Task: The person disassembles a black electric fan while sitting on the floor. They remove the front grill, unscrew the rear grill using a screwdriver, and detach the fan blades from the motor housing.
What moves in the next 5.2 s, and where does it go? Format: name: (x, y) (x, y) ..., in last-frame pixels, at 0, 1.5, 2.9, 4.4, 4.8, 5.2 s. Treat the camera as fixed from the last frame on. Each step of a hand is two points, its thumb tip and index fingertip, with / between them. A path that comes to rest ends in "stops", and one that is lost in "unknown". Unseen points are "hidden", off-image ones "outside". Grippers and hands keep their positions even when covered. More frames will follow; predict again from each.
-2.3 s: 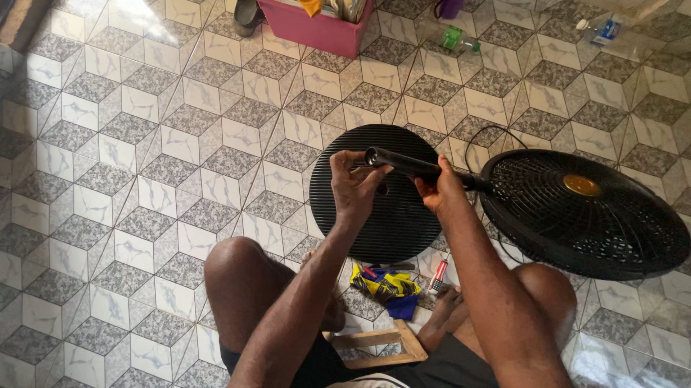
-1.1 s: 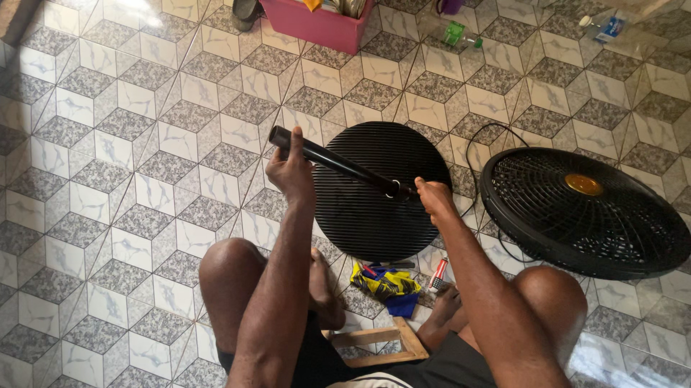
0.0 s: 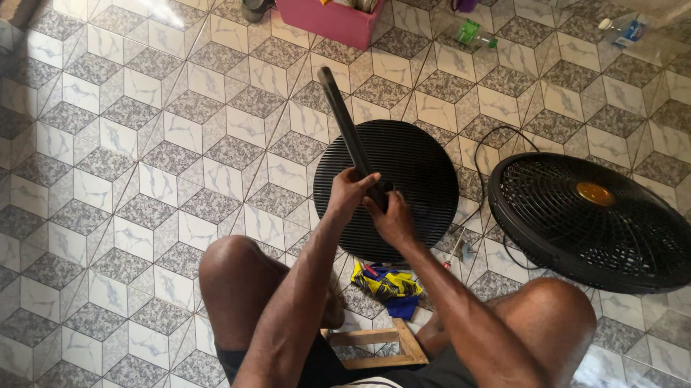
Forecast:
black fan stand pole: (352, 140) (353, 194) (311, 140) (265, 113) (280, 107) (293, 109)
round black ribbed fan base: (387, 191) (371, 180) (314, 126) (287, 111) (292, 109) (292, 109)
left hand: (375, 174)/(369, 171) (356, 219)/(344, 210) (306, 172)/(294, 157) (263, 148)/(257, 131) (283, 143)/(273, 122) (312, 136)/(300, 135)
right hand: (366, 201)/(380, 198) (426, 220)/(419, 230) (351, 175)/(347, 181) (315, 179)/(314, 188) (320, 197)/(315, 204) (308, 165)/(306, 169)

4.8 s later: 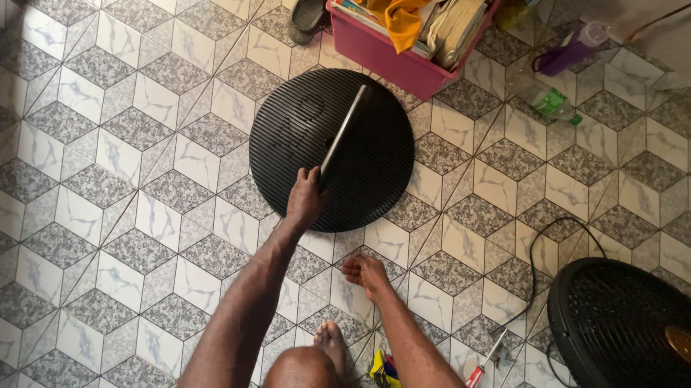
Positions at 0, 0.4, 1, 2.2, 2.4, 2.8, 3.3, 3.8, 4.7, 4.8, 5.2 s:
black fan stand pole: (331, 156) (348, 165) (328, 167) (289, 224) (292, 221) (300, 227) (313, 205) stops
black fan head with grill: (633, 329) (633, 329) (633, 329) (633, 329) (633, 329) (633, 329) (633, 329) (633, 329) (633, 329) (633, 329) (636, 313)
left hand: (326, 194)/(318, 168) (361, 191)/(345, 184) (332, 201)/(321, 194) (322, 237)/(295, 244) (324, 234)/(303, 242) (332, 235)/(309, 244) (388, 223)/(376, 237) (578, 306)/(538, 295) (576, 343)/(547, 336) (582, 344)/(551, 338) (585, 342)/(554, 339)
right hand: (354, 254)/(347, 260) (355, 232)/(349, 231) (334, 250)/(344, 234) (336, 264)/(347, 253) (339, 262)/(352, 252) (356, 263)/(371, 253) (417, 268)/(429, 259) (548, 342)/(547, 332) (605, 347)/(589, 342) (607, 348)/(590, 342) (629, 360)/(592, 359)

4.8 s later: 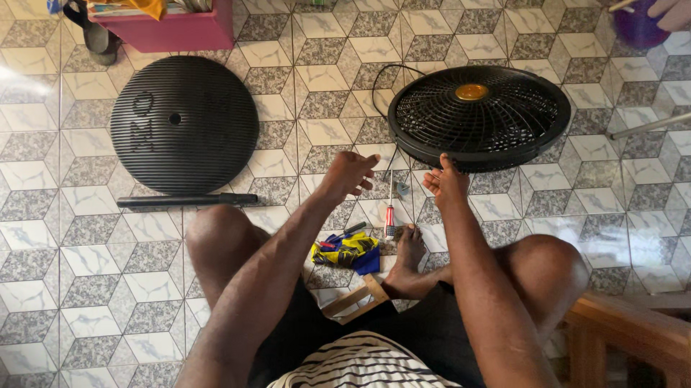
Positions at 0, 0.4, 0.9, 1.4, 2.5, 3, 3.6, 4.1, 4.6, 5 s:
black fan head with grill: (479, 117) (474, 119) (472, 121) (469, 124) (348, 121) (334, 127) (329, 127) (316, 126) (303, 126) (302, 136)
left hand: (378, 157)/(371, 171) (387, 156)/(379, 171) (386, 156)/(379, 170) (384, 154)/(377, 168) (331, 145)/(318, 159) (337, 149)/(329, 152) (328, 150)/(316, 138) (329, 175)/(291, 133) (315, 157)/(273, 132) (305, 151)/(272, 137)
right hand: (444, 156)/(443, 162) (456, 152)/(450, 172) (456, 151)/(456, 161) (452, 157)/(455, 162) (384, 149)/(389, 151) (362, 145)/(375, 141) (334, 134)/(366, 129) (304, 133)/(345, 124) (324, 128)/(322, 117) (323, 130)/(315, 116)

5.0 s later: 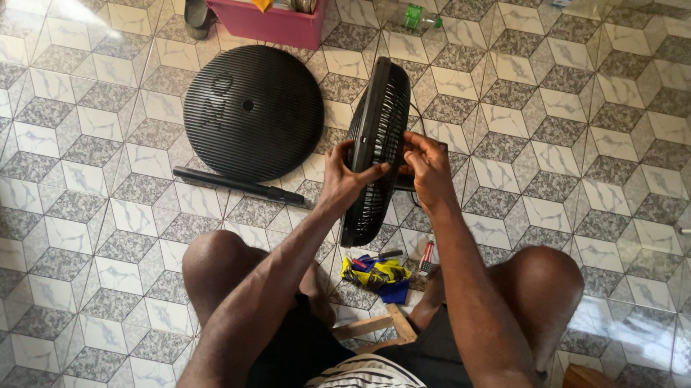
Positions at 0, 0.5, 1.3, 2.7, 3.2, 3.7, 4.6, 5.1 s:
black fan head with grill: (377, 150) (371, 147) (364, 147) (375, 131) (372, 140) (376, 150) (360, 170) (342, 172)
screwdriver with red and white handle: (429, 248) (429, 248) (429, 248) (436, 246) (439, 227) (458, 190) (396, 177) (362, 181)
left hand: (386, 168)/(351, 145) (372, 152)/(345, 136) (358, 151)/(336, 134) (367, 149)/(348, 134) (368, 152)/(345, 135) (383, 163)/(354, 138) (367, 168)/(345, 149) (341, 168)/(322, 151)
right hand: (407, 152)/(400, 135) (414, 156)/(405, 140) (434, 215)/(429, 212) (430, 244)/(434, 245) (433, 228)/(436, 229) (455, 187)/(457, 190) (396, 177)/(399, 172) (365, 179)/(363, 171)

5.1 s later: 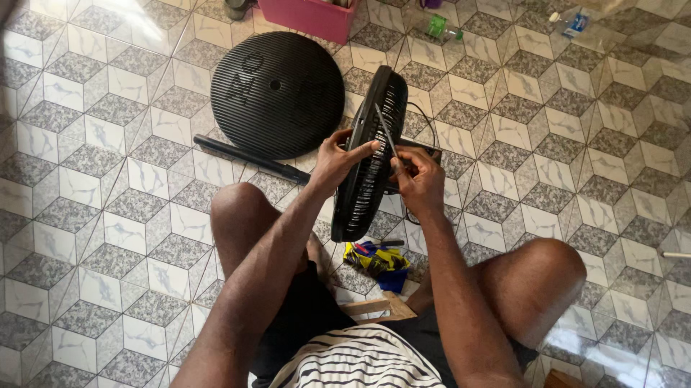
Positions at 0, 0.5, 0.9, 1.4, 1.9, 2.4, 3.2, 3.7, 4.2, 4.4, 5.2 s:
black fan head with grill: (370, 154) (362, 161) (364, 160) (376, 158) (380, 156) (379, 154) (381, 154) (382, 154) (382, 155) stops
screwdriver with red and white handle: (396, 157) (383, 162) (391, 162) (407, 161) (410, 160) (404, 161) (422, 158) (414, 158) (409, 165) (409, 166) (420, 153)
left hand: (373, 147)/(351, 133) (362, 161)/(341, 142) (371, 157)/(351, 133) (378, 152)/(358, 137) (387, 155)/(359, 139) (376, 152)/(358, 123) (375, 150)/(356, 130) (378, 147)/(358, 127) (374, 148)/(358, 128) (376, 150)/(358, 126) (384, 157)/(367, 124)
right hand: (393, 161)/(392, 154) (380, 163)/(383, 159) (388, 163)/(388, 160) (405, 157)/(402, 153) (409, 158)/(407, 156) (404, 160)/(406, 154) (442, 151)/(418, 137) (451, 148)/(410, 141) (417, 170)/(407, 147) (420, 175)/(406, 154) (422, 160)/(416, 151)

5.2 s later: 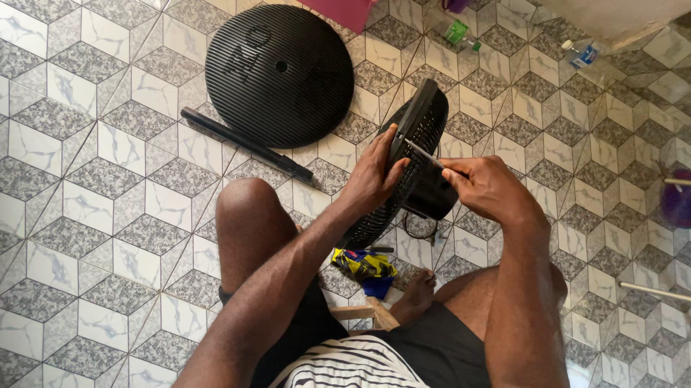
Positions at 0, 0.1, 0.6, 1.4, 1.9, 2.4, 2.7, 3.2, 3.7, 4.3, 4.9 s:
screwdriver with red and white handle: (453, 170) (453, 171) (450, 169) (469, 166) (451, 167) (447, 167) (450, 168) (467, 165) (479, 155) (475, 154) (464, 169)
left hand: (404, 162)/(391, 123) (405, 163)/(392, 123) (405, 165)/(393, 126) (400, 159)/(394, 130) (395, 152)/(390, 124) (391, 151)/(387, 124) (391, 155)/(389, 126) (399, 158)/(396, 130) (399, 164)/(409, 146) (406, 165)/(394, 155) (403, 160)/(394, 152)
right hand: (445, 174)/(438, 163) (445, 174)/(438, 164) (445, 172)/(437, 165) (447, 168)/(450, 172) (440, 168)/(436, 166) (437, 170)/(435, 159) (439, 169)/(434, 160) (444, 169)/(446, 171) (457, 158)/(458, 154) (451, 158)/(459, 154) (449, 160)/(449, 164)

